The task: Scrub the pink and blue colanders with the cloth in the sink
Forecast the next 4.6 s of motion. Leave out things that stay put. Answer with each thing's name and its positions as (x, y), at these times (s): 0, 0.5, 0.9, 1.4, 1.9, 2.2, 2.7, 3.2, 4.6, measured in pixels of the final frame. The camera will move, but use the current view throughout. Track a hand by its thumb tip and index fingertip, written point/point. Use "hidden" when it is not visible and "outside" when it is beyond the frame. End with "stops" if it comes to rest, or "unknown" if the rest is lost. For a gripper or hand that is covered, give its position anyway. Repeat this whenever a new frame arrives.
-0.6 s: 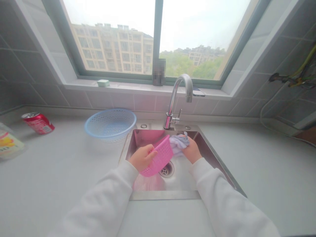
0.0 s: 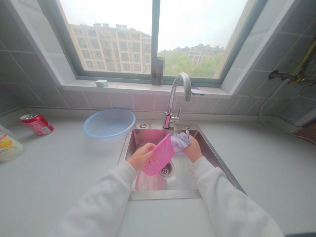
pale lavender cloth: (180, 142) (178, 143) (170, 151) (171, 152) (176, 144) (173, 147) (170, 151) (182, 142) (170, 151)
right hand: (178, 140)/(177, 139) (175, 142)/(174, 140) (168, 148)/(166, 148) (167, 148)/(165, 148) (172, 143)/(171, 143) (171, 144)/(169, 143) (167, 148)/(166, 147) (180, 138)/(180, 137) (165, 149)/(163, 148)

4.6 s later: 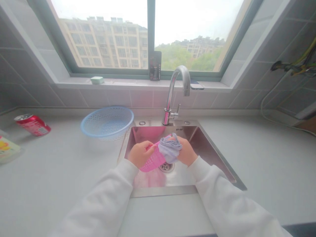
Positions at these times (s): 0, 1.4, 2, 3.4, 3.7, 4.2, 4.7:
pink plastic colander: (155, 157) (157, 158) (158, 153) (157, 156) (157, 156) (158, 154) (158, 150)
pale lavender cloth: (170, 148) (179, 139) (179, 139) (175, 144) (175, 143) (179, 140) (185, 136)
left hand: (154, 145)/(153, 149) (151, 155)/(155, 141) (152, 150)/(151, 151) (155, 150)/(151, 153) (154, 151)/(151, 154) (155, 150)/(151, 154) (153, 145)/(153, 145)
right hand: (164, 146)/(163, 145) (176, 138)/(176, 134) (176, 137)/(176, 133) (171, 141)/(169, 139) (170, 142)/(170, 140) (176, 137)/(175, 136) (183, 132)/(184, 129)

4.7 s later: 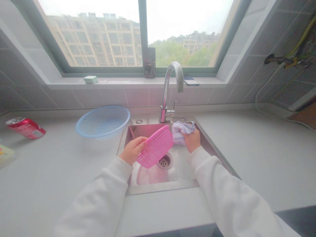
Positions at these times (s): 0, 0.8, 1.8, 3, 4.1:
pink plastic colander: (156, 147) (153, 153) (153, 151) (156, 151) (156, 151)
pale lavender cloth: (182, 132) (167, 144) (168, 144) (175, 137) (171, 139)
left hand: (150, 143)/(151, 143) (152, 146)/(144, 151) (152, 147)/(145, 151) (153, 149)/(149, 149) (153, 149)/(148, 150)
right hand: (180, 128)/(180, 125) (163, 141)/(163, 140) (163, 141)/(163, 141) (172, 136)/(171, 133) (167, 137)/(168, 139)

